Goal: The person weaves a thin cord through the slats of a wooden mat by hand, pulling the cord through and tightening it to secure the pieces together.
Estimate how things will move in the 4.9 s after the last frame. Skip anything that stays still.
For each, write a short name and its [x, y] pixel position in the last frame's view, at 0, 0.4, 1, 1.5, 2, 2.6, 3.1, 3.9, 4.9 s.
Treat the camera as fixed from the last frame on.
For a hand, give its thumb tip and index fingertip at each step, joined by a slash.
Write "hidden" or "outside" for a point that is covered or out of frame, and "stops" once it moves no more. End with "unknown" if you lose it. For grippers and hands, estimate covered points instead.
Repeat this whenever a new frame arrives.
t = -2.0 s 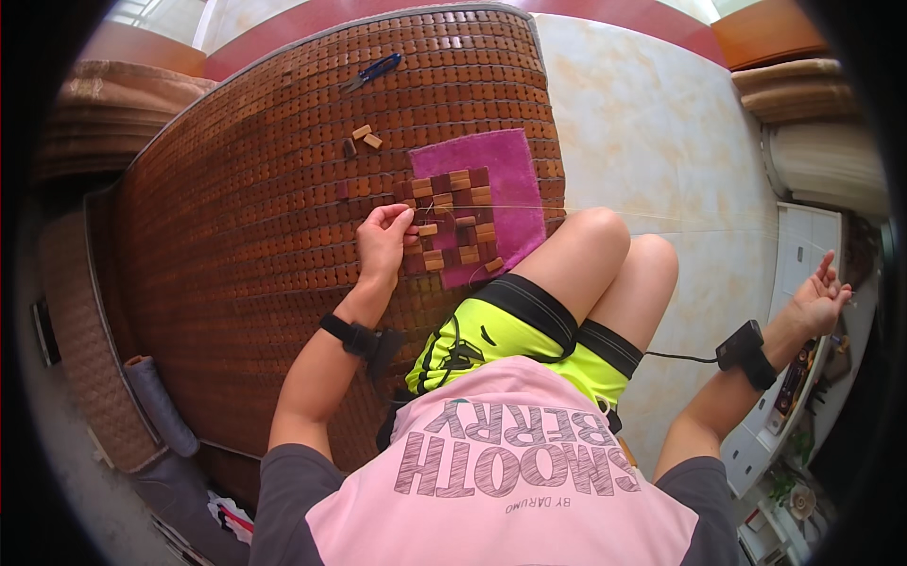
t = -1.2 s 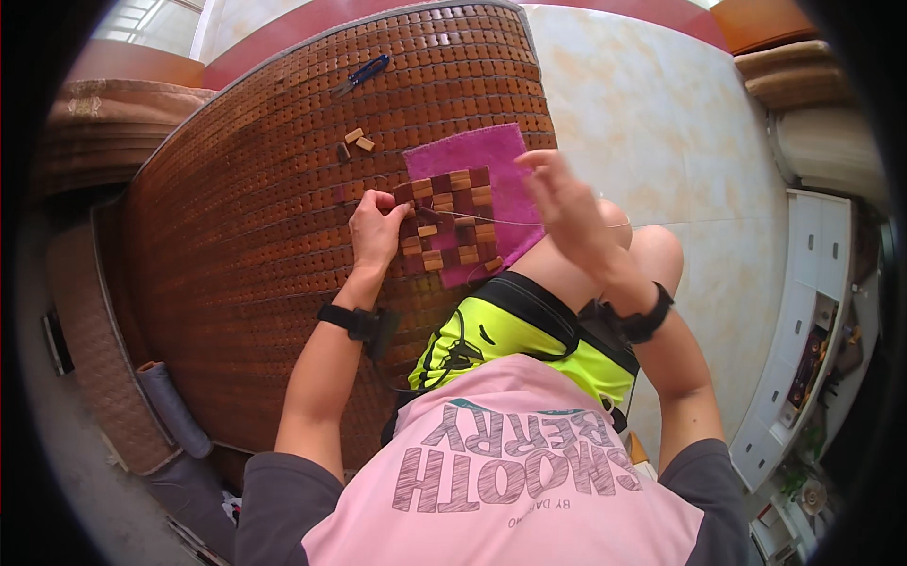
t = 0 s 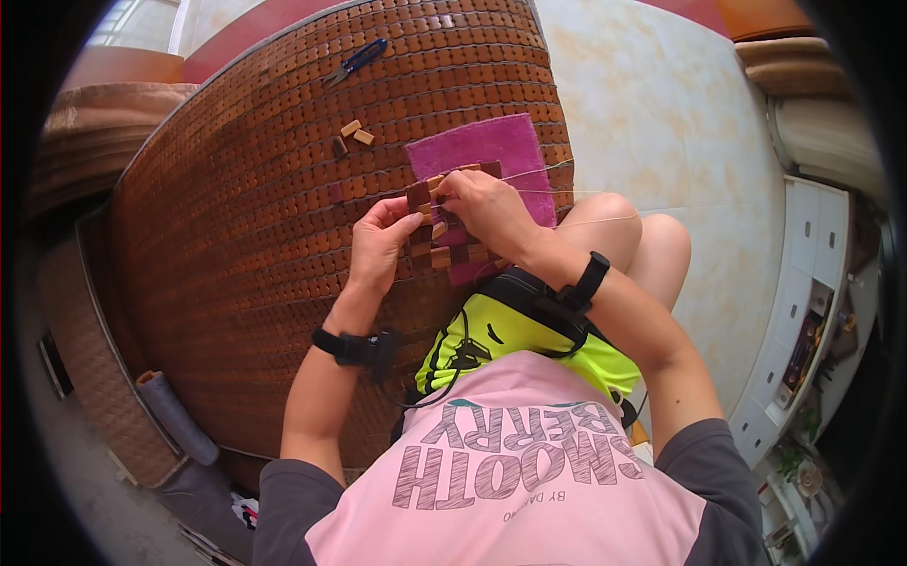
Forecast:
small checkered wooden slat mat: [451, 222] [450, 228] [450, 230] [450, 230] [436, 230] [432, 224] [426, 225] [424, 226] [434, 227]
thin pale cord: [553, 191] [551, 195] [540, 182] [557, 128] [508, 217] [525, 178] [514, 179] stops
left hand: [419, 214]/[413, 199] [405, 204]/[402, 206] [403, 193]/[388, 169] [369, 192]/[376, 194] [412, 277]/[390, 277] [396, 213]/[390, 211] [373, 209]/[377, 213] [357, 215]/[360, 207] [427, 234]/[408, 228]
right hand: [446, 200]/[448, 189] [451, 189]/[445, 174] [392, 177]/[392, 176] [801, 113]/[794, 104] [643, 143]/[642, 137] [447, 216]/[450, 202] [419, 225]/[421, 204] [431, 205]/[426, 193] [428, 221]/[431, 215]

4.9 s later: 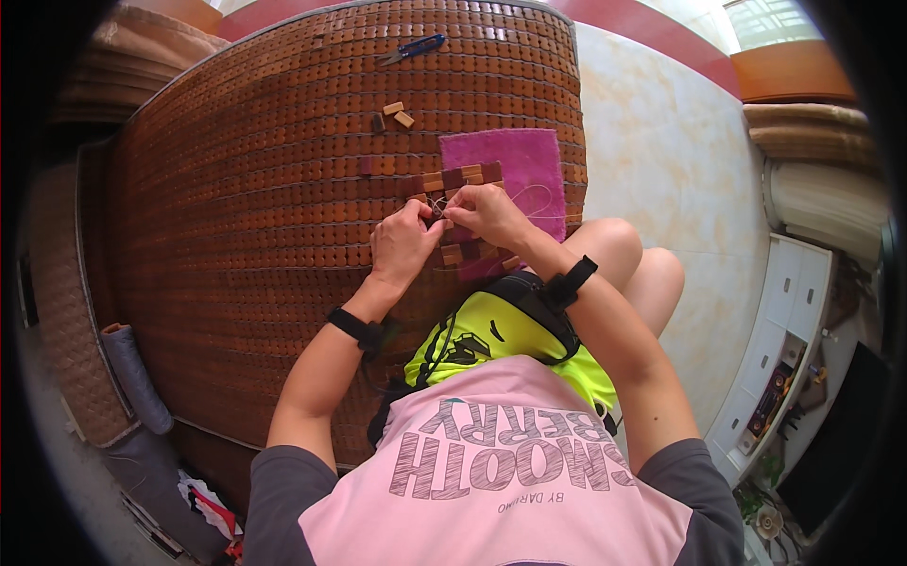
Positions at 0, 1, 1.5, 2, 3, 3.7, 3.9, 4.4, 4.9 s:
thin pale cord: [536, 187] [533, 189] [539, 192] [530, 192] [531, 194] [533, 195] [515, 220] [618, 274] [617, 307]
left hand: [443, 225]/[426, 216] [418, 216]/[417, 214] [426, 227]/[429, 220] [415, 210]/[421, 207] [440, 232]/[441, 226] [442, 253]/[434, 248] [426, 235]/[420, 234] [426, 244]/[433, 225] [417, 199]/[404, 185]
right hand: [447, 212]/[450, 208] [442, 201]/[444, 190] [455, 212]/[453, 205] [436, 199]/[439, 195] [448, 206]/[448, 218] [444, 203]/[441, 202] [478, 182]/[479, 150] [874, 320]/[877, 305] [813, 370]/[815, 351]

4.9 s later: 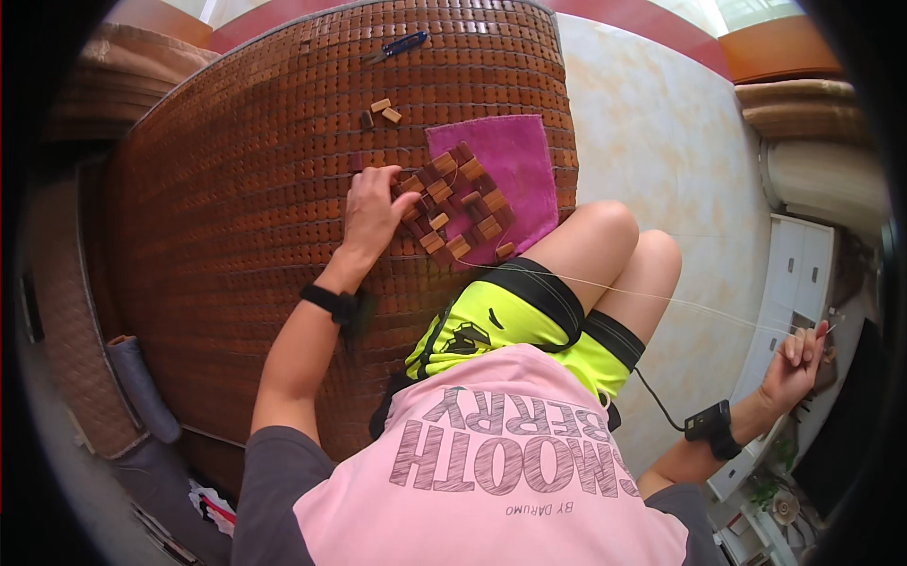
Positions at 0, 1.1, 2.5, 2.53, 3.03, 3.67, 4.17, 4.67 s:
thin pale cord: [616, 290] [631, 263] [593, 243] [593, 243] [592, 243] [613, 284] [605, 305] [607, 310]
left hand: [410, 192]/[396, 179] [434, 213]/[434, 196] [427, 210]/[432, 199] [427, 210]/[431, 199] [416, 204]/[428, 197] [409, 199]/[419, 193] [408, 196]/[418, 190] unknown
right hand: [822, 341]/[822, 321] [506, 218]/[509, 208] [463, 219]/[466, 214] [463, 219]/[466, 214] [466, 214]/[469, 203] [840, 356]/[838, 350] [835, 438]/[833, 439] [828, 457]/[825, 459]

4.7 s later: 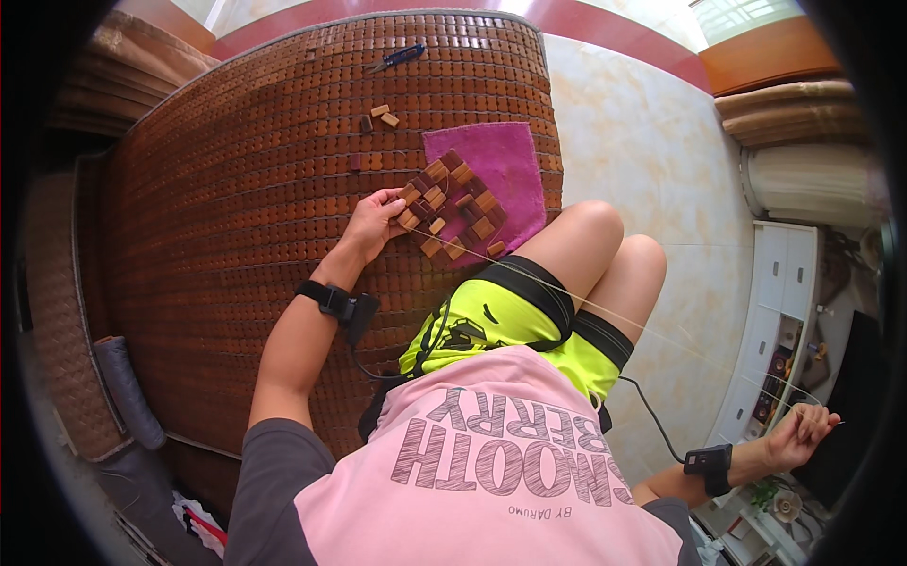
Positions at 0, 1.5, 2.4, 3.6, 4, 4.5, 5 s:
small checkered wooden slat mat: hidden [439, 199] [428, 205] [445, 211] [445, 206] [463, 209] [463, 209]
thin pale cord: [595, 307] [588, 308] [540, 313] [493, 153] [603, 193] [576, 206] [606, 221]
right hand: [833, 424]/[830, 427] [818, 449]/[826, 437] [775, 271]/[775, 257] [548, 139]/[532, 143] [863, 278]/[862, 279] [730, 275]/[725, 267] [608, 298]/[617, 298]

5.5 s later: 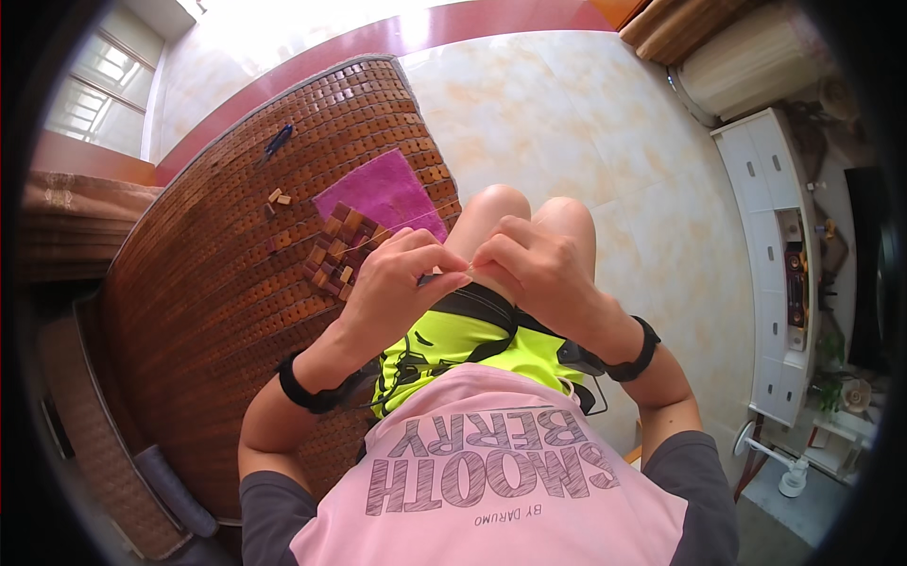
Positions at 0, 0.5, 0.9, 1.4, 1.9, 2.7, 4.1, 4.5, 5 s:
thin pale cord: [453, 207] [442, 236] [457, 175] [517, 206] [455, 257] [464, 286] [515, 200] [596, 189] [526, 195]
left hand: [452, 274]/[454, 261] [406, 214]/[413, 216] [343, 198]/[350, 202] [384, 260]/[384, 267] [393, 284]/[392, 290] [405, 318]/[404, 320] [436, 268]/[438, 264] [417, 282]/[414, 278] [448, 271]/[452, 263]
right hand: [482, 264]/[490, 257] [472, 259]/[462, 252] [605, 171]/[595, 178] [660, 156]/[652, 161] [583, 168]/[587, 152] [505, 271]/[506, 274] [483, 297]/[470, 286] [661, 522]/[612, 513] [491, 257]/[482, 258]

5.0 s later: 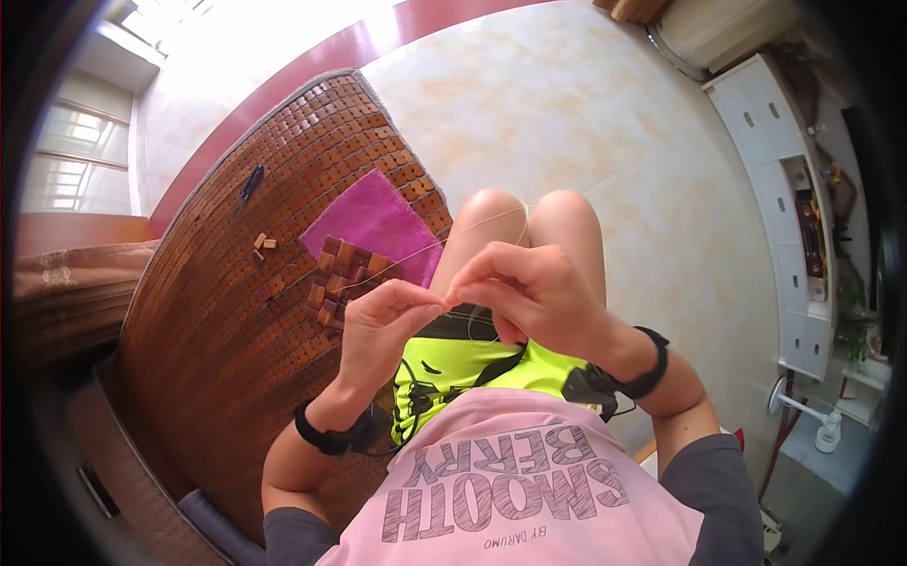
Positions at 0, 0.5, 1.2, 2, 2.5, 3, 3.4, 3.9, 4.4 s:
thin pale cord: [503, 214] [481, 217] stops
right hand: [470, 300]/[461, 303] [438, 299]/[436, 289] [431, 299]/[437, 295] [427, 300]/[436, 298] [426, 300]/[435, 298] [427, 301]/[436, 299] [423, 301]/[425, 294] [434, 291]/[437, 281] [432, 298]/[431, 289]

